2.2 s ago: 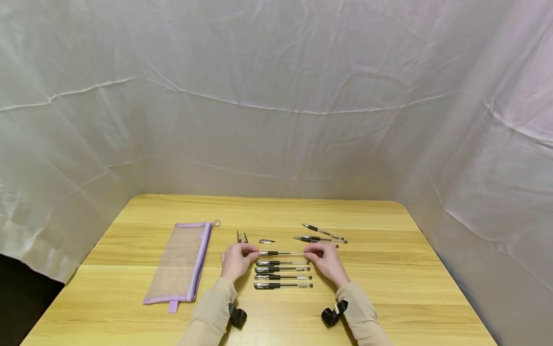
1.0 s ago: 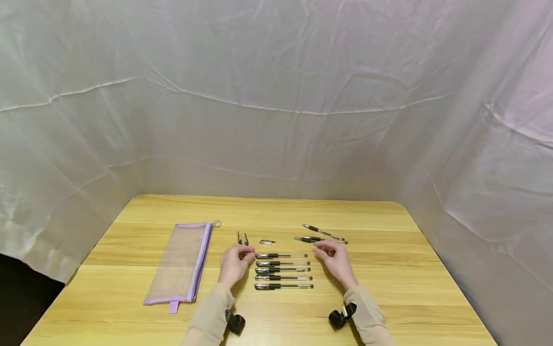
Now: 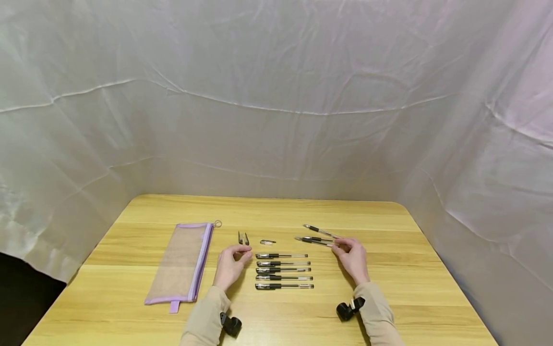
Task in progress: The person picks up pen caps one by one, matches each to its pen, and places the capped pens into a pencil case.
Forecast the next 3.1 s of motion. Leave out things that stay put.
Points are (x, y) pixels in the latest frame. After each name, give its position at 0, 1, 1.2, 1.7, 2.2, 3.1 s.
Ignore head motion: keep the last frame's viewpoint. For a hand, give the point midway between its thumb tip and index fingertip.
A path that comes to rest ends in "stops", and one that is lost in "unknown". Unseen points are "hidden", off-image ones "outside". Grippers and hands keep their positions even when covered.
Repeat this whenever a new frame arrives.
left hand: (253, 252) (253, 252) (253, 252) (255, 251) (256, 246) (266, 239)

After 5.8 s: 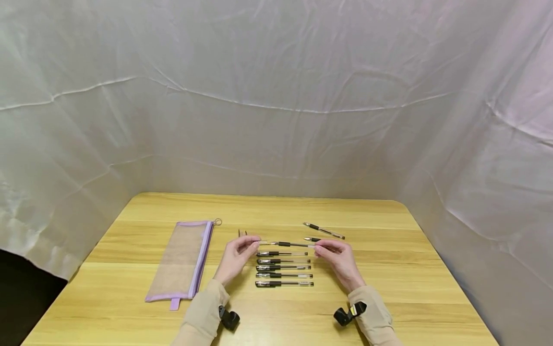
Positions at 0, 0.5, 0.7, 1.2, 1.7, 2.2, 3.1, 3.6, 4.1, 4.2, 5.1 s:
clear pen with black grip: (295, 245) (294, 245) (294, 245) (292, 246) (289, 247) (288, 247) (288, 248) (287, 248) (285, 246) (285, 246) (282, 241)
right hand: (317, 247) (317, 247) (317, 247) (315, 248) (313, 248) (312, 248) (310, 248) (310, 247) (308, 245) (308, 244) (305, 240)

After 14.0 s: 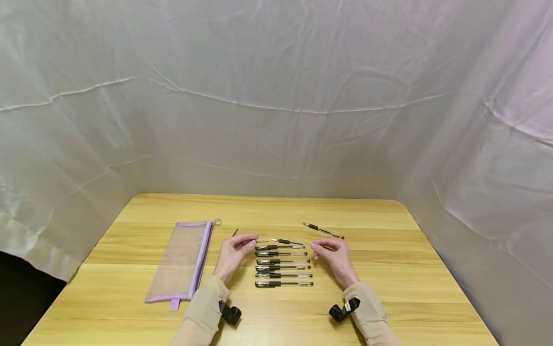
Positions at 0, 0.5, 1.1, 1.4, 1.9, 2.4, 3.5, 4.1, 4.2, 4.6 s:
clear pen with black grip: (295, 243) (293, 244) (291, 245) (289, 246) (285, 246) (286, 246) (284, 246) (283, 240) stops
right hand: (313, 245) (311, 246) (310, 247) (310, 247) (310, 247) (311, 246) (309, 242) (308, 237) stops

